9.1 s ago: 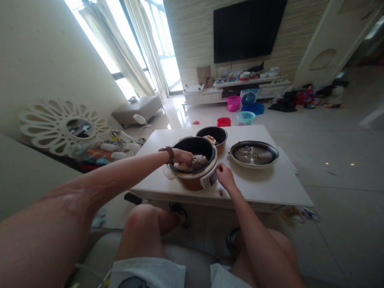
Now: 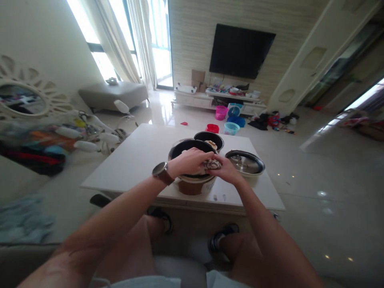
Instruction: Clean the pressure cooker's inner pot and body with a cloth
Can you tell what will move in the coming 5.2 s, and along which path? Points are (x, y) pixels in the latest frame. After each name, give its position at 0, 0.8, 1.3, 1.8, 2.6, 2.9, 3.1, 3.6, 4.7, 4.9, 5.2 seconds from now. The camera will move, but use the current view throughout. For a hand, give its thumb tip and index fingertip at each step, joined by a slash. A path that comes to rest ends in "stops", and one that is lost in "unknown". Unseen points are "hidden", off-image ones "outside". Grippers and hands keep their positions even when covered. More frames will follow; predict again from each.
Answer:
beige patterned cloth: (213, 164) (187, 158) (191, 161) (181, 156) (199, 160) (192, 153) (200, 153) (201, 168) (180, 152) (180, 151) (182, 158)
right hand: (206, 172)/(207, 161) (187, 166)/(189, 162) (189, 160)/(187, 160) (176, 158)/(176, 158) (199, 162)/(198, 166) (199, 157)/(200, 161) (204, 162)/(203, 165) (205, 173)/(204, 171) (177, 157)/(178, 153) (177, 158)/(178, 154) (184, 165)/(182, 161)

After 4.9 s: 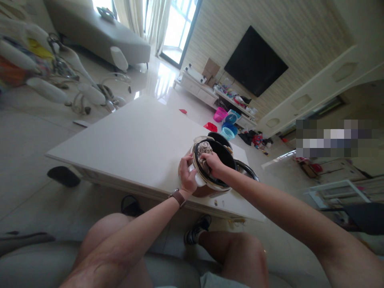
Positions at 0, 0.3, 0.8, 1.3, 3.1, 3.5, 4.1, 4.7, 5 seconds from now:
beige patterned cloth: (204, 151) (204, 159) (217, 155) (222, 159) hidden (210, 167) (214, 171) (217, 175) (212, 161)
right hand: (200, 158)/(200, 153) (206, 168)/(203, 162) (220, 168)/(222, 169) (215, 162)/(223, 163) unknown

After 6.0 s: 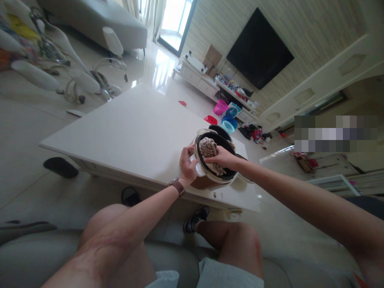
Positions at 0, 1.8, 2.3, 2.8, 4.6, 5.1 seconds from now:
beige patterned cloth: (209, 152) hidden (218, 168) (215, 157) (222, 169) (223, 148)

